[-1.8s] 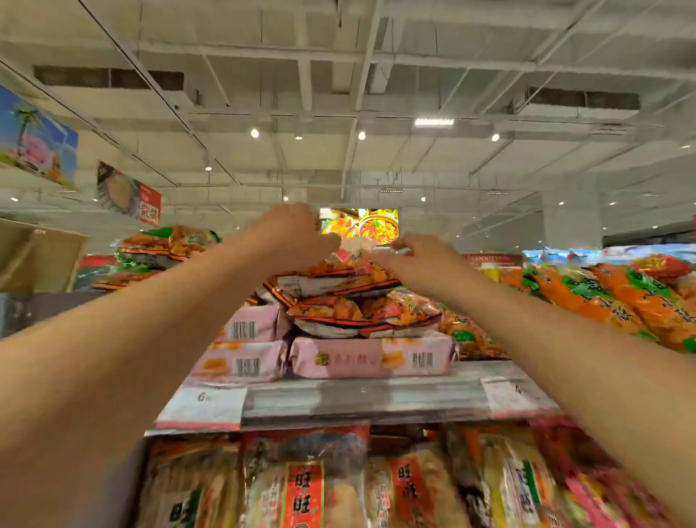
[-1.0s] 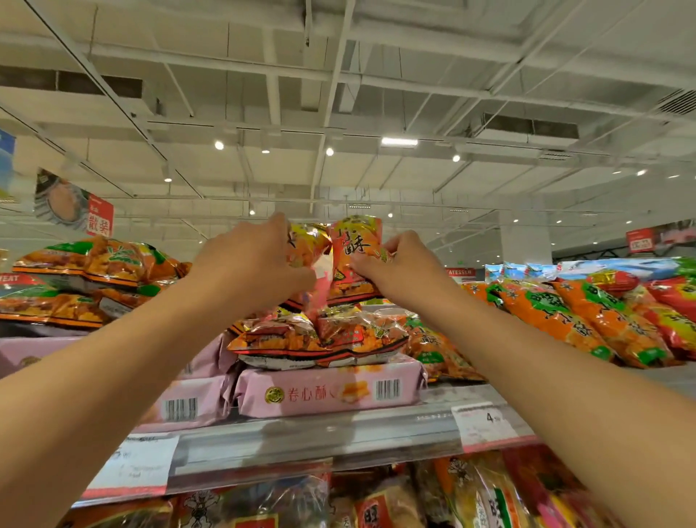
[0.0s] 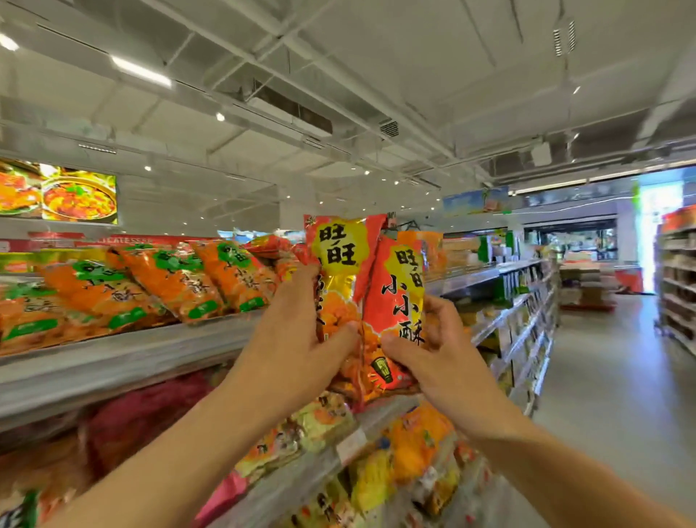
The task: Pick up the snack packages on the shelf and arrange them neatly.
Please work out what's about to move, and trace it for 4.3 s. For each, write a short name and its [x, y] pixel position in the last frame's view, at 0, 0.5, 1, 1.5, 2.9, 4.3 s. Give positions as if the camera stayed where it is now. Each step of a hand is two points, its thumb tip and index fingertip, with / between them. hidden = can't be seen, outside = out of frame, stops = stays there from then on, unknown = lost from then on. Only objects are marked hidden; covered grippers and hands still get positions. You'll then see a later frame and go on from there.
red and yellow snack bag: [339, 294] [418, 275] [383, 240] [370, 257] hidden hidden
red and yellow snack bag: [396, 310] [502, 305] [426, 263] [383, 253] hidden hidden
left hand: [358, 320]/[330, 254] [423, 292]/[398, 255] [387, 247]/[372, 232] [380, 265]/[358, 251] [355, 299]/[344, 283] outside
right hand: [385, 337]/[407, 294] [503, 326]/[514, 298] [423, 277]/[436, 257] [380, 261]/[382, 246] [372, 295]/[356, 277] outside

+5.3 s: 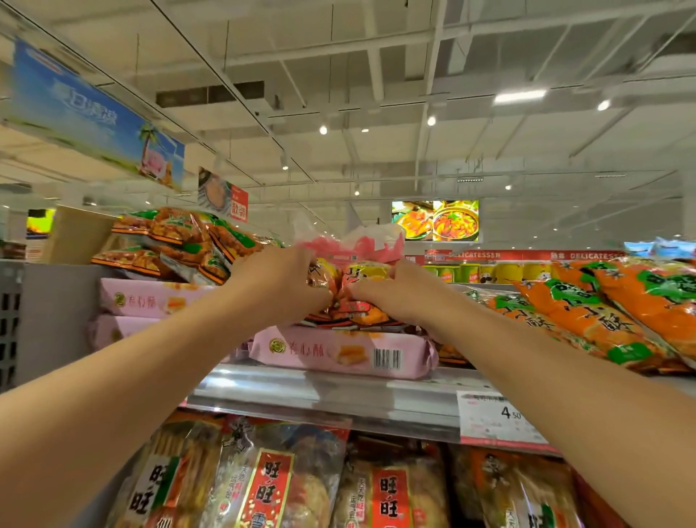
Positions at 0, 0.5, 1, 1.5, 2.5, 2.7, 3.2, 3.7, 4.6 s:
red and yellow snack bag: [318, 290] [442, 282] outside hidden outside outside outside outside outside
red and yellow snack bag: [368, 292] [516, 276] hidden hidden outside outside outside outside outside
left hand: [330, 286]/[312, 267] [460, 317]/[432, 268] outside unknown
right hand: [349, 288]/[382, 281] [496, 314]/[534, 270] outside unknown

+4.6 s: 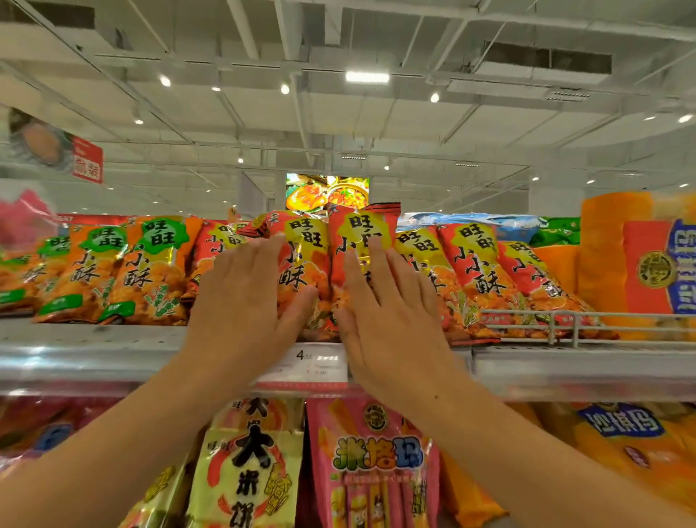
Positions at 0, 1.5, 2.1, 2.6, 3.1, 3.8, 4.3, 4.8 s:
left hand: [314, 283]/[277, 239] outside outside outside outside outside outside outside/[0, 217]
right hand: [337, 306]/[345, 256] outside outside outside outside outside outside outside/[60, 221]

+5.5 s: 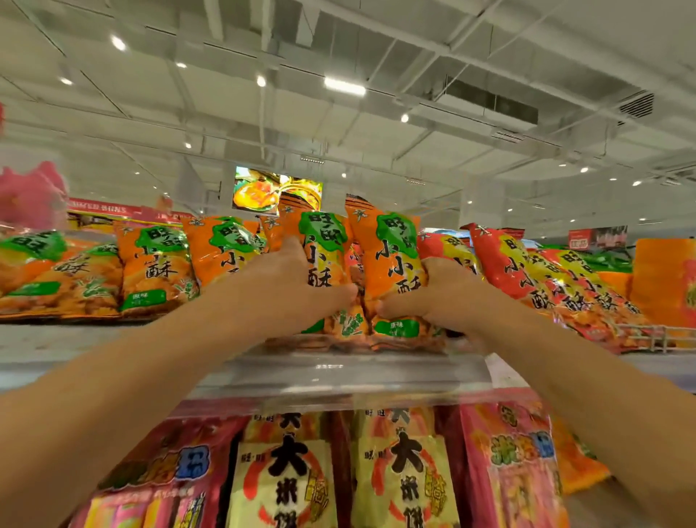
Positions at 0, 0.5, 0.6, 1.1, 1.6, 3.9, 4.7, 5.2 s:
left hand: [343, 289]/[298, 247] [344, 287]/[293, 249] [341, 286]/[289, 247] [337, 287]/[285, 252] [138, 368]/[134, 305] outside outside unknown
right hand: [373, 313]/[385, 298] [385, 278]/[396, 300] [382, 280]/[401, 301] [378, 282]/[410, 313] [324, 349]/[326, 290] outside outside unknown

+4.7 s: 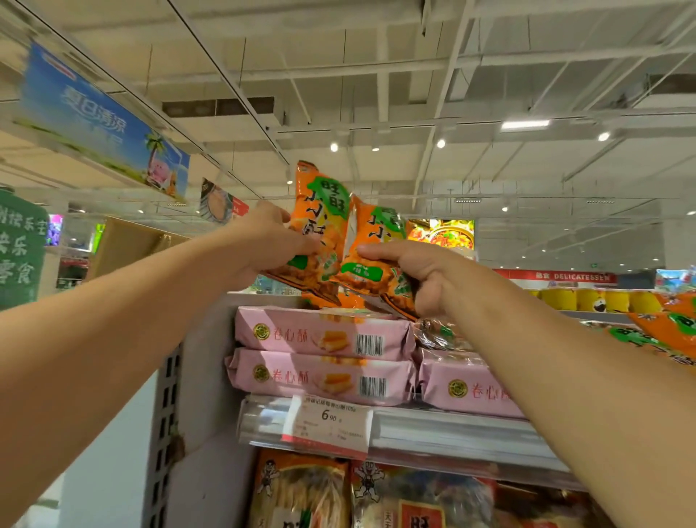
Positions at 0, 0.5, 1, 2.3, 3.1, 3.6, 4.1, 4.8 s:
orange and green snack bag: [313, 231] [398, 213] outside outside outside outside stops
orange and green snack bag: [376, 253] [484, 233] hidden outside outside outside stops
left hand: [323, 239]/[291, 230] [425, 216]/[410, 216] outside outside outside outside outside outside
right hand: [353, 258]/[357, 266] [465, 225]/[447, 233] unknown

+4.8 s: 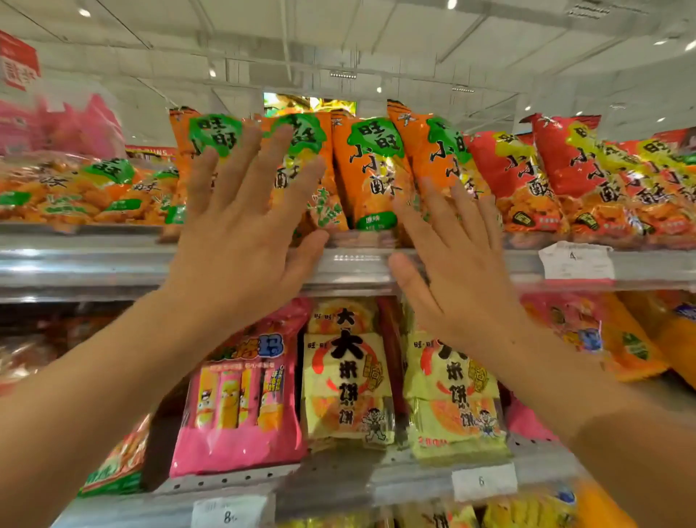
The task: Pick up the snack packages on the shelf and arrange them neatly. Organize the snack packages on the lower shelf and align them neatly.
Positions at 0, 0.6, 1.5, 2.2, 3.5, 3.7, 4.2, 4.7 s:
pink rice stick pack: [244, 392] [244, 392] [244, 392] [244, 392] [96, 414] [44, 431] [33, 417] [54, 417]
pale yellow rice cracker pack: [454, 381] [454, 381] [454, 381] [451, 366] [313, 375] [250, 374] [240, 374] [254, 374]
left hand: [320, 227]/[310, 158] [306, 280]/[309, 234] [421, 523]/[399, 459] [289, 409]/[249, 382] [131, 489]/[30, 417] [59, 508]/outside outside outside
right hand: [396, 248]/[398, 196] [440, 319]/[443, 260] [525, 504]/[516, 437] [471, 413]/[482, 375] [320, 401]/[329, 380] [240, 405]/[284, 364] [226, 412]/[289, 378] [247, 411]/[292, 390]

